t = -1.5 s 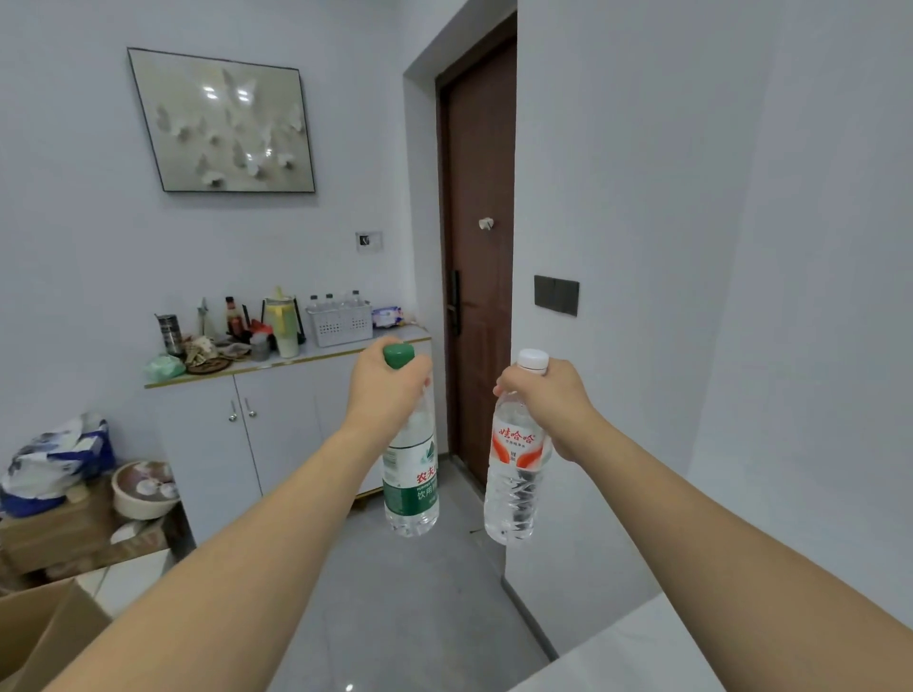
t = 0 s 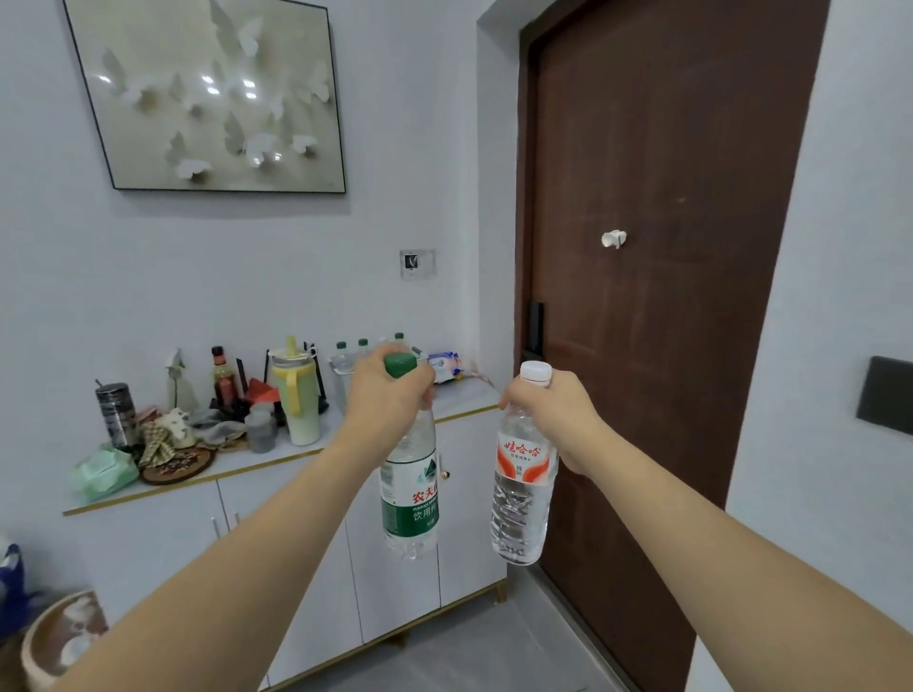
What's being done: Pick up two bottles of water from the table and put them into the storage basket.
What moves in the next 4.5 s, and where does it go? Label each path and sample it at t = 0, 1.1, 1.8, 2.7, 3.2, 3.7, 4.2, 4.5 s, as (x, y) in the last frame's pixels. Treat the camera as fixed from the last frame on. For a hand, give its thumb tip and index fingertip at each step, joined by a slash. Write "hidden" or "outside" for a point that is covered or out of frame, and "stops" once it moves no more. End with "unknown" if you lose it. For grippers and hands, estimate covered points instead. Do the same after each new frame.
green-capped water bottle with green label: (408, 468) (365, 288) (345, 300) (348, 341) (352, 321) (352, 321) hidden hidden
white-capped water bottle with red label: (524, 468) (397, 293) (362, 295) (360, 325) (364, 312) (364, 312) hidden hidden
left hand: (423, 378)/(423, 374) (361, 285)/(358, 286) (357, 307)/(351, 306) (352, 360)/(345, 355) (360, 322)/(357, 319) (431, 305)/(432, 301) (538, 305)/(547, 294) (640, 328)/(662, 314)
right hand: (505, 399)/(513, 400) (406, 292)/(409, 296) (368, 303)/(378, 311) (355, 356)/(364, 353) (378, 332)/(385, 329) (464, 309)/(477, 302) (569, 328)/(595, 321) (666, 377)/(703, 386)

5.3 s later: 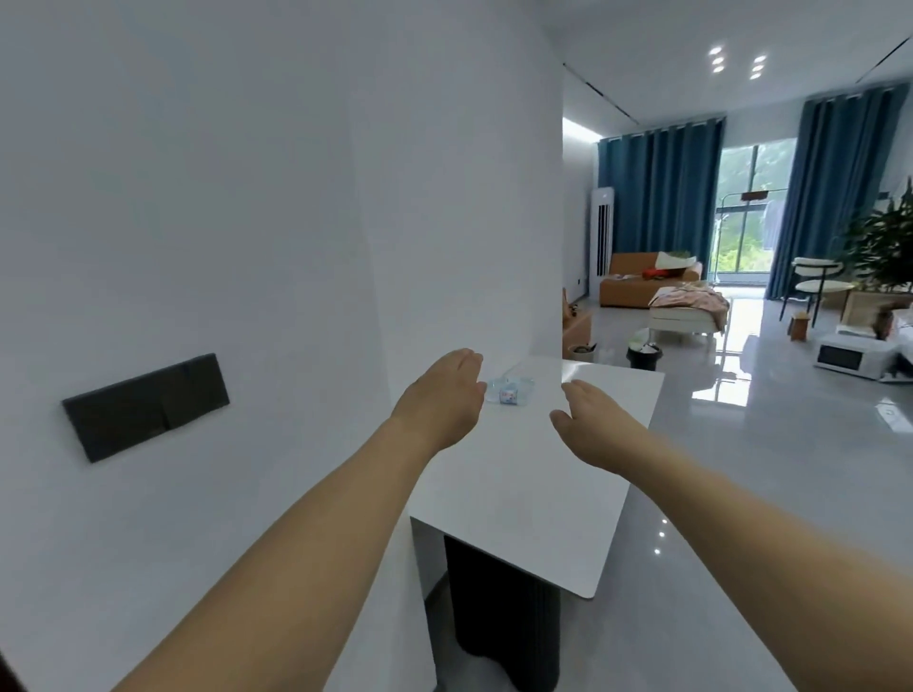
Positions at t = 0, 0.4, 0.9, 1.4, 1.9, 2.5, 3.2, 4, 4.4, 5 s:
water bottle with dark blue cap: (506, 395) (506, 395) (506, 395) (506, 395) (506, 395) (506, 395) (506, 395) (505, 404) (509, 406) (528, 364)
pale blue water bottle with light blue cap: (514, 384) (514, 384) (514, 384) (514, 384) (514, 384) (514, 384) (514, 384) (514, 390) (513, 389) (540, 361)
left hand: (477, 379)/(475, 351) (501, 344)/(497, 325) (548, 311)/(545, 300) (606, 286)/(600, 277) (615, 283)/(610, 275) (593, 280)/(587, 275) (524, 307)/(510, 310) (493, 383)/(486, 400) (491, 389)/(491, 396) (514, 350)/(513, 353)
right hand: (561, 408)/(568, 397) (571, 366)/(574, 363) (597, 324)/(600, 327) (643, 298)/(645, 301) (647, 294)/(648, 298) (614, 286)/(614, 289) (549, 313)/(545, 316) (497, 387)/(496, 384) (498, 386)/(496, 384) (527, 354)/(526, 354)

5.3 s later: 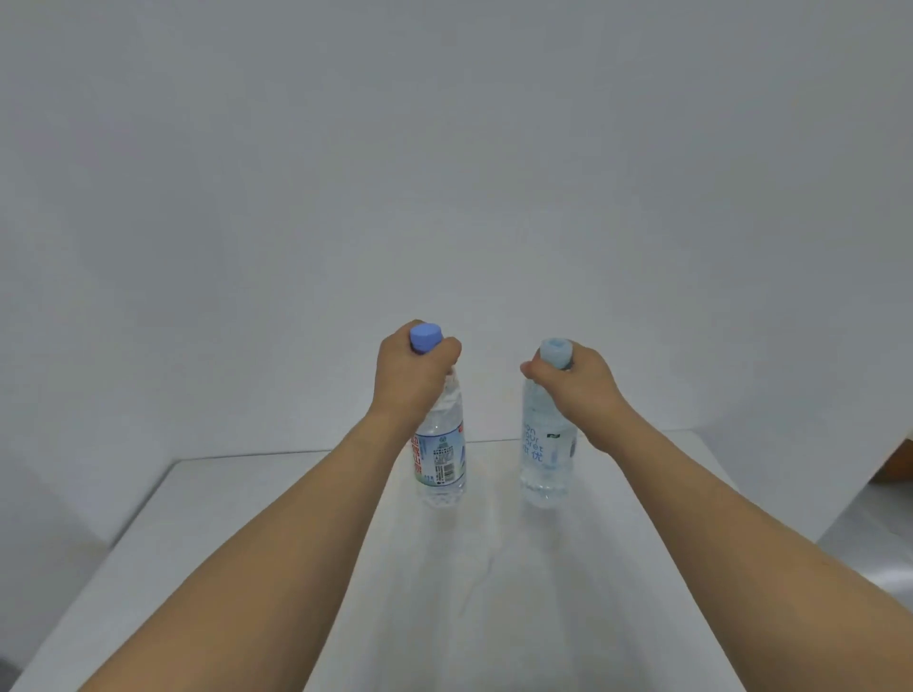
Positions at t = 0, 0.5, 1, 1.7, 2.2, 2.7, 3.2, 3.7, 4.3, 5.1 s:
water bottle with dark blue cap: (438, 425) (296, 471) outside hidden hidden hidden hidden hidden hidden outside
pale blue water bottle with light blue cap: (548, 428) (455, 443) outside hidden outside outside hidden hidden outside outside
left hand: (451, 351)/(437, 359) (305, 337)/(297, 351) outside unknown
right hand: (525, 366)/(540, 379) (415, 339)/(427, 351) outside unknown

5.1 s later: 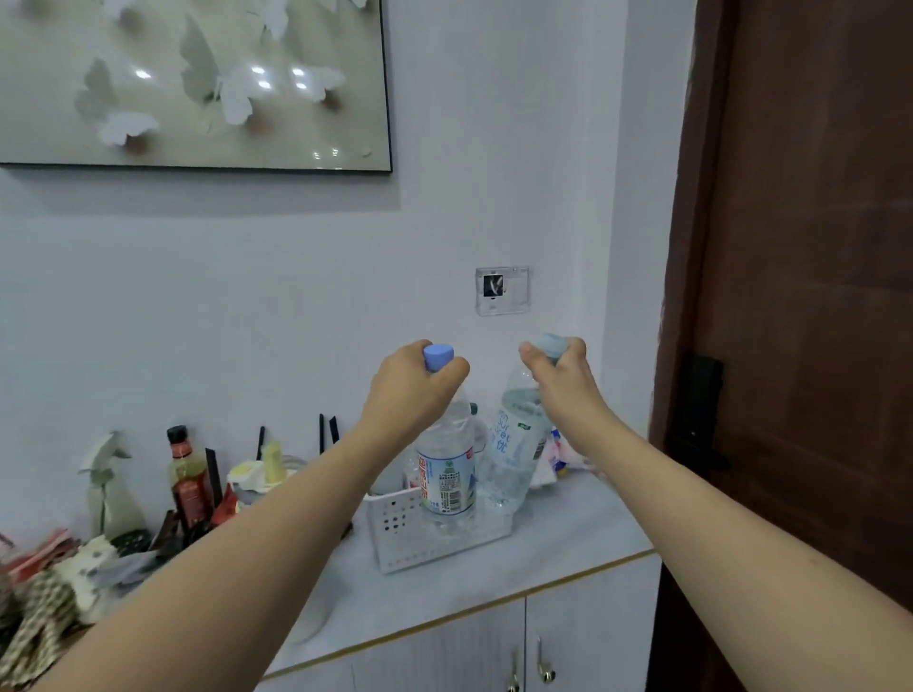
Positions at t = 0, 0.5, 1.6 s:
water bottle with dark blue cap: (447, 449) (449, 406) (450, 464)
pale blue water bottle with light blue cap: (521, 428) (491, 393) (479, 454)
left hand: (456, 364)/(432, 379) (460, 358)/(438, 363) (457, 442)/(447, 431)
right hand: (528, 338)/(545, 338) (480, 341)/(486, 342) (467, 437)/(470, 422)

